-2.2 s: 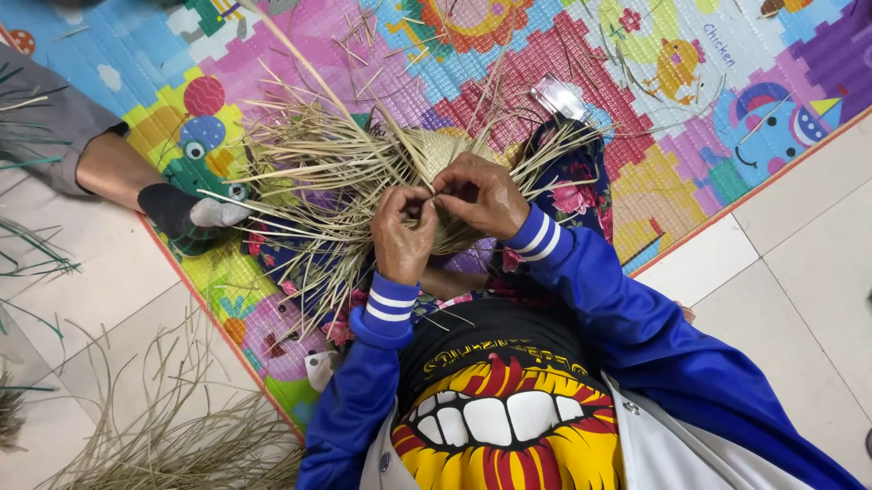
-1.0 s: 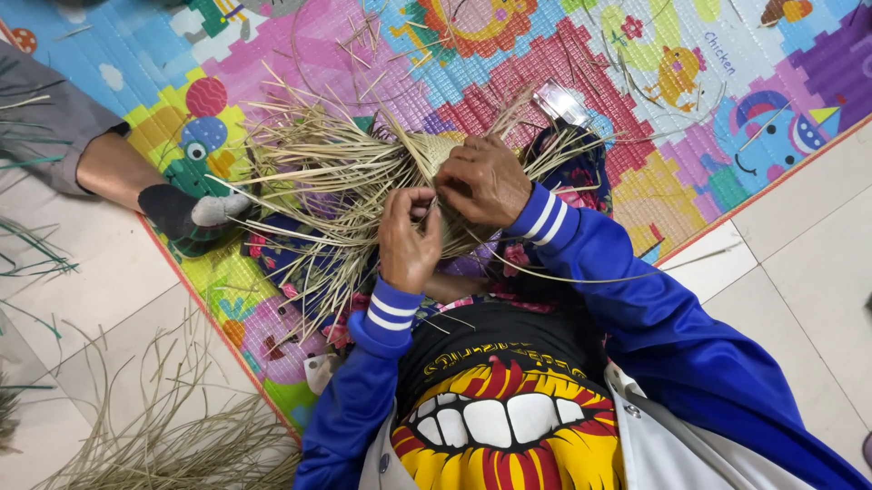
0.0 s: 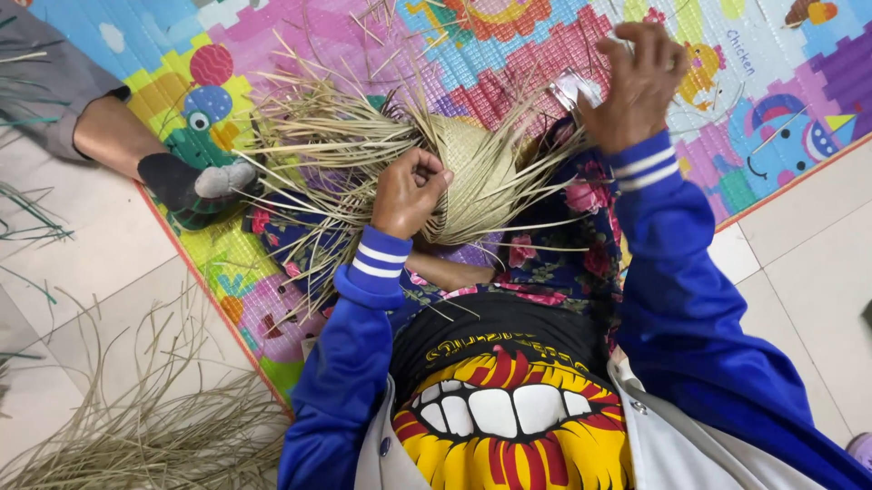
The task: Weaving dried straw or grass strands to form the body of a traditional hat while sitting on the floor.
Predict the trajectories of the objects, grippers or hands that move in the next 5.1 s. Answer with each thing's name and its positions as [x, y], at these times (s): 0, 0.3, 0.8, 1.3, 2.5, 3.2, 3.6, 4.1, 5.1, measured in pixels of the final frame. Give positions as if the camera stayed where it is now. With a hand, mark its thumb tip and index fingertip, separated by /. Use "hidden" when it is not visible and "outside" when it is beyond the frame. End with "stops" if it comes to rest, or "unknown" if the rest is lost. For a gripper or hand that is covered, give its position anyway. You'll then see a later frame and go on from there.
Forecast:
partly woven straw hat: [459, 170] [453, 171] [453, 171] [458, 170] [461, 194] [465, 190] [467, 187] [465, 183] [465, 191]
left hand: [448, 180]/[442, 174] [445, 172]/[439, 171] [438, 169]/[429, 169] [434, 171]/[427, 163] [441, 239]/[426, 214] [440, 244]/[443, 241] [442, 242]/[441, 238] [452, 251]/[450, 237] [448, 240]/[439, 236]
right hand: [590, 85]/[598, 47] [435, 235]/[455, 142] [457, 152]/[468, 129] [448, 156]/[472, 154] [508, 195]/[547, 155] [457, 254]/[448, 259] [444, 288]/[426, 285] [451, 235]/[455, 229] [589, 112]/[588, 105]

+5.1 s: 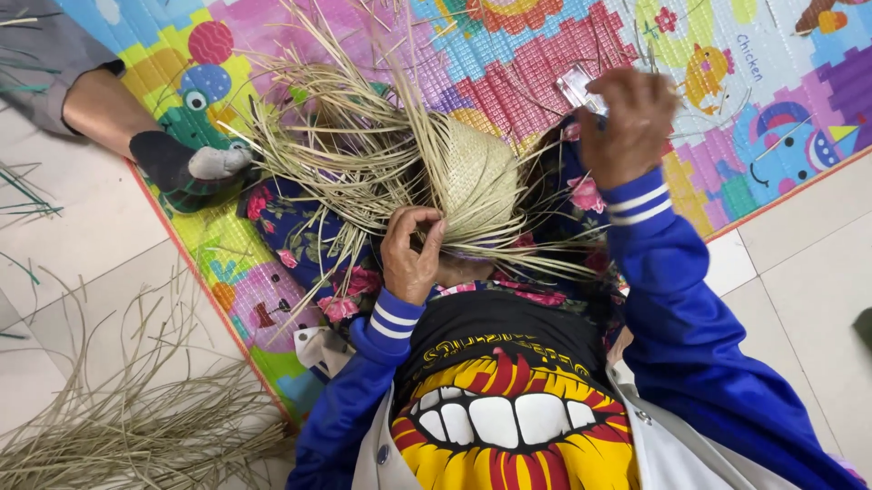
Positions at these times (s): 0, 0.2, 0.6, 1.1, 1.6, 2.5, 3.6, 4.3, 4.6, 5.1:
right hand: [591, 102]/[591, 94] [485, 182]/[482, 186] [451, 213]/[443, 210] [465, 203]/[477, 203] [588, 115]/[596, 128] [466, 221]/[457, 223] [465, 197]/[472, 203] [595, 100]/[589, 80] [469, 191]/[459, 174] [478, 193]/[467, 211]

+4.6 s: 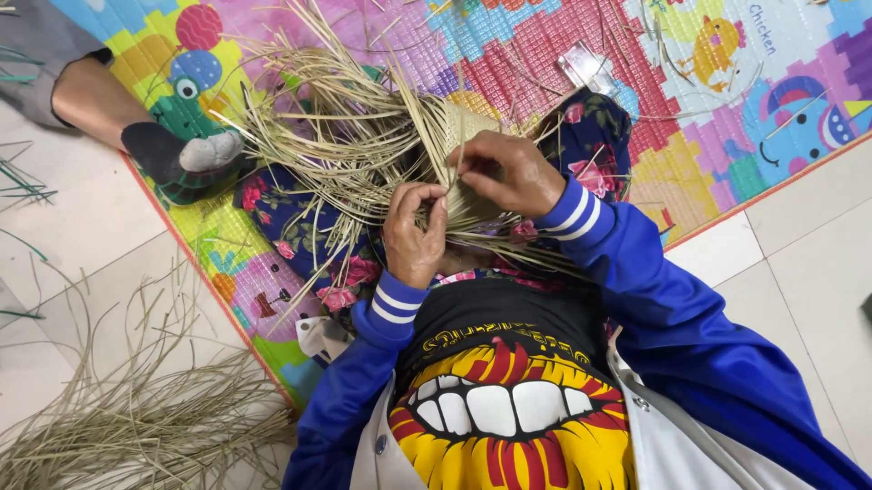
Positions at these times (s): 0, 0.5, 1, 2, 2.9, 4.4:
left hand: [444, 196]/[442, 191] [438, 193]/[441, 191] [441, 196]/[442, 192] [446, 193]/[448, 195] [436, 188]/[428, 181] [421, 180]/[417, 185]
right hand: [464, 176]/[453, 159] [474, 178]/[463, 196] [482, 174]/[470, 174] [448, 177]/[457, 174] [526, 142]/[528, 139] [494, 154]/[497, 129]

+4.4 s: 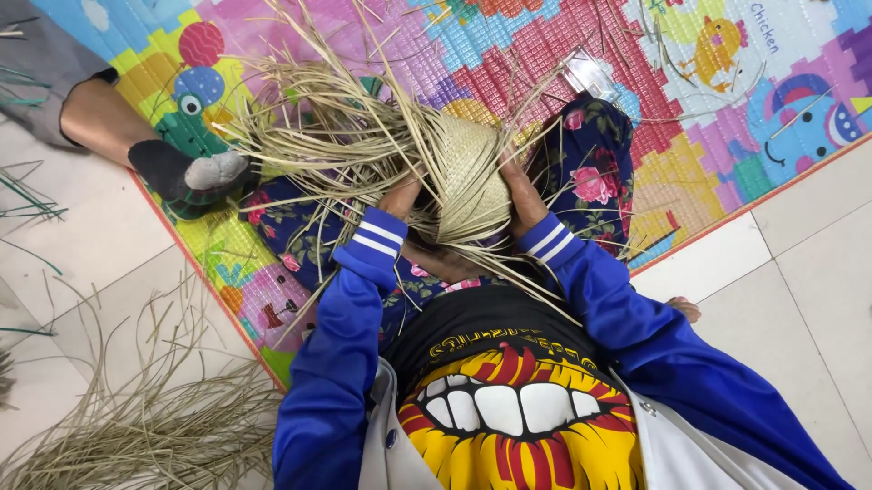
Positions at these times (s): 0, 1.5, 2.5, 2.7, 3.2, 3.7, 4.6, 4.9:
left hand: [424, 184]/[420, 188] [428, 199]/[428, 184] [446, 239]/[420, 202] [446, 224]/[423, 201] [444, 231]/[422, 210] [434, 209]/[428, 198] [434, 209]/[437, 205] [435, 211]/[439, 204]
right hand: [495, 158]/[499, 131] [494, 175]/[504, 142] [489, 176]/[506, 134] [494, 170]/[506, 136] [451, 159]/[451, 112] [452, 143]/[443, 111] [450, 237]/[439, 231] [444, 255]/[428, 251]

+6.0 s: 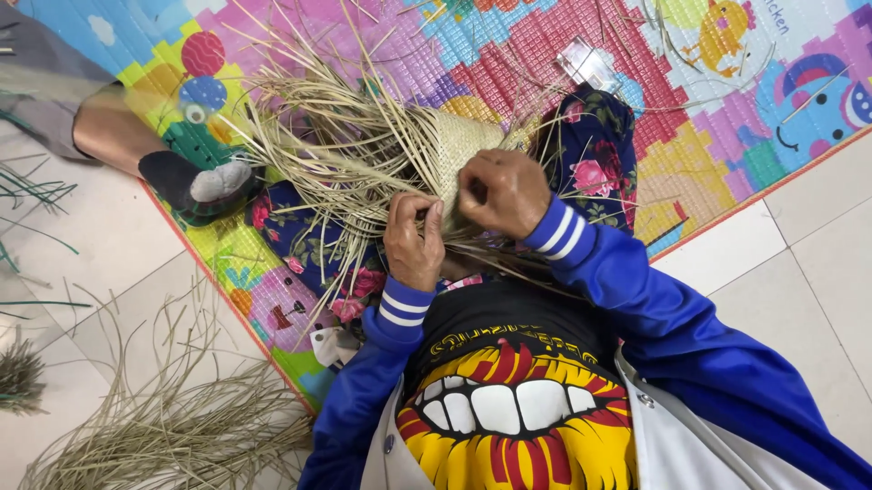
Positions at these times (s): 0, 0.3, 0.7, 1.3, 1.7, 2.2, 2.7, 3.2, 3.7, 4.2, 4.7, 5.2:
left hand: [438, 201]/[433, 207] [444, 205]/[425, 193] [441, 204]/[428, 193] [438, 206]/[435, 200] [445, 205]/[446, 201] [446, 200]/[428, 192] [443, 200]/[430, 190] [438, 197]/[439, 193] [447, 200]/[444, 187] [444, 189]/[439, 186] [444, 185]/[430, 174] [442, 192]/[436, 187]
right hand: [461, 186]/[470, 185] [613, 89]/[617, 92] [492, 157]/[487, 148] [454, 184]/[444, 188] [450, 193]/[460, 190] [565, 95]/[567, 101] [554, 97]/[553, 80] [465, 197]/[448, 206] [449, 182]/[458, 176] [493, 129]/[506, 137] [569, 113]/[559, 80] [446, 184]/[439, 171]

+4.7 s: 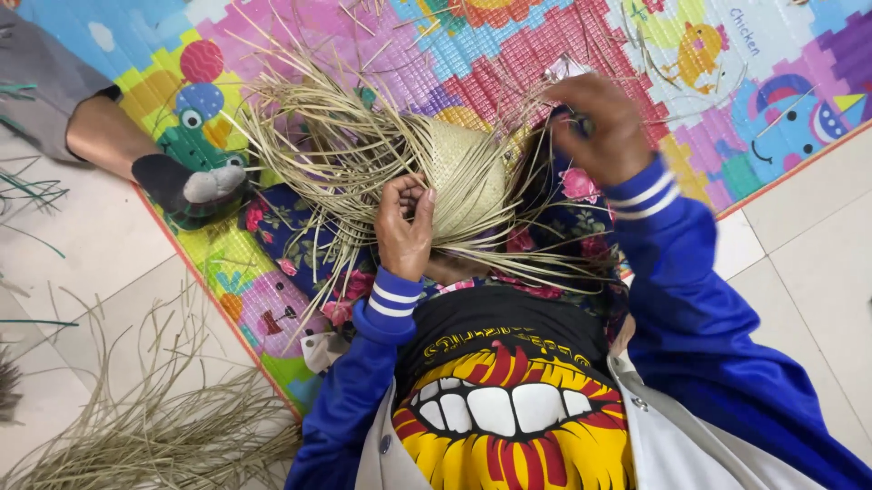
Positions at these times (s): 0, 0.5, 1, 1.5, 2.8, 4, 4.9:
left hand: [436, 192]/[422, 181] [433, 199]/[428, 194] [432, 199]/[428, 194] [436, 197]/[439, 194] [435, 196]/[436, 191] [434, 197]/[430, 187] [436, 189]/[429, 185]
right hand: [555, 124]/[546, 93] [437, 191]/[431, 178] [437, 182]/[420, 176] [437, 181]/[445, 180] [468, 194]/[460, 208] [435, 183]/[436, 179] [516, 115]/[511, 121]

